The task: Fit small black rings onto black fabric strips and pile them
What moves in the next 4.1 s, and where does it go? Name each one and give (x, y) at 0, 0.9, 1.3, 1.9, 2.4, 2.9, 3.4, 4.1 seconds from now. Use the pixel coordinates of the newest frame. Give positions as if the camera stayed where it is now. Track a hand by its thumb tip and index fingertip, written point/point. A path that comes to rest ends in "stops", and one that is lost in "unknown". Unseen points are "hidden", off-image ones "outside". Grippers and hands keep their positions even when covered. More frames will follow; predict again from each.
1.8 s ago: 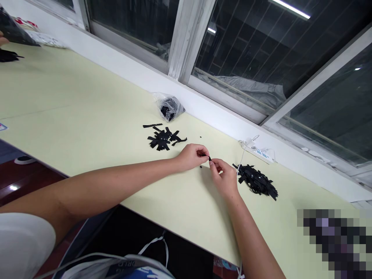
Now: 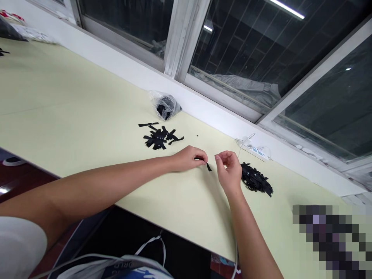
right hand: (215, 158)/(217, 157) (208, 161)/(210, 160) (205, 163)/(209, 161) (207, 161)/(209, 160) (208, 159)/(209, 159) (217, 158)/(217, 157) (219, 156)/(216, 154) (219, 156)/(216, 155)

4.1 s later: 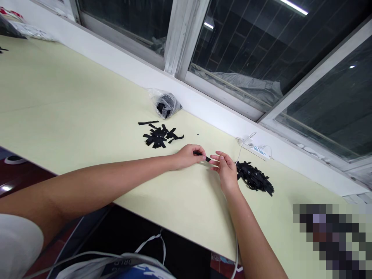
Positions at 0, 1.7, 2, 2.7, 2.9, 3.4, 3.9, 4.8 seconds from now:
black fabric strip: hidden hidden hidden hidden hidden (203, 171) (202, 162) hidden
left hand: (206, 158)/(206, 159) (207, 160)/(205, 160) (200, 150)/(201, 152) (174, 140)/(171, 140) (178, 143)/(177, 144) (202, 165)/(201, 166) (202, 161)/(202, 161) (199, 163)/(206, 167)
right hand: (220, 154)/(217, 154) (207, 160)/(205, 160) unknown

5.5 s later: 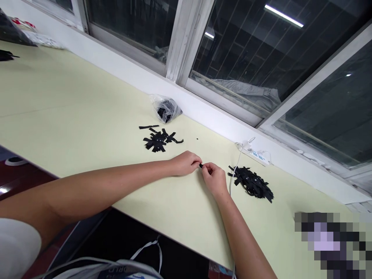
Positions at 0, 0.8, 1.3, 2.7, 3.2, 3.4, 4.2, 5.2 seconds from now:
black fabric strip: (201, 166) (204, 167) (207, 166) (145, 196) (205, 152) (212, 154) (205, 161) (207, 162)
right hand: (204, 167)/(201, 169) (207, 167)/(205, 170) (209, 166)/(208, 170) (141, 201)/(142, 204) (206, 152)/(205, 155) (213, 157)/(211, 158) (210, 164)/(208, 164) (206, 170)/(206, 172)

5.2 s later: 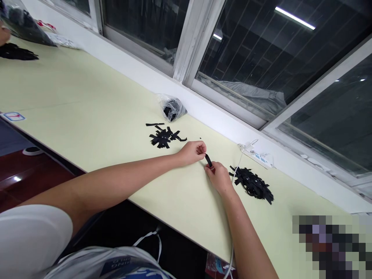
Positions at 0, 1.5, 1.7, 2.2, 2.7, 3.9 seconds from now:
black fabric strip: (183, 140) (183, 140) (183, 140) (183, 140) (183, 140) (197, 145)
left hand: (205, 155)/(205, 153) (207, 164)/(208, 162) (207, 164)/(208, 163) (207, 164)/(209, 162) (209, 161)/(210, 159) (195, 148)/(196, 150)
right hand: (207, 168)/(207, 170) (210, 162)/(213, 161) (208, 163)/(212, 162) (207, 163)/(210, 161) (210, 161)/(209, 162) (222, 161)/(224, 155)

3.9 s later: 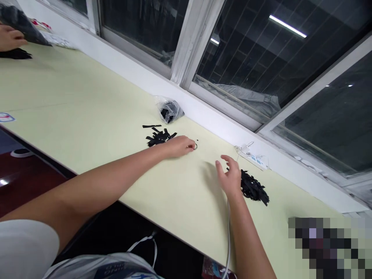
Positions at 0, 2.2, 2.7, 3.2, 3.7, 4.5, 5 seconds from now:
black fabric strip: (195, 146) (218, 162) (207, 162) (205, 168) (204, 170) (205, 170) (202, 163)
left hand: (193, 150)/(193, 152) (197, 164)/(196, 167) (201, 164)/(209, 161) (201, 168)/(204, 172) (201, 167)/(198, 172) (200, 165)/(198, 171) (197, 157)/(197, 161)
right hand: (219, 163)/(221, 157) (220, 164)/(214, 167) (211, 165)/(209, 169) (205, 168)/(200, 167) (205, 170)/(200, 172) (203, 168)/(199, 171) (207, 166)/(204, 171)

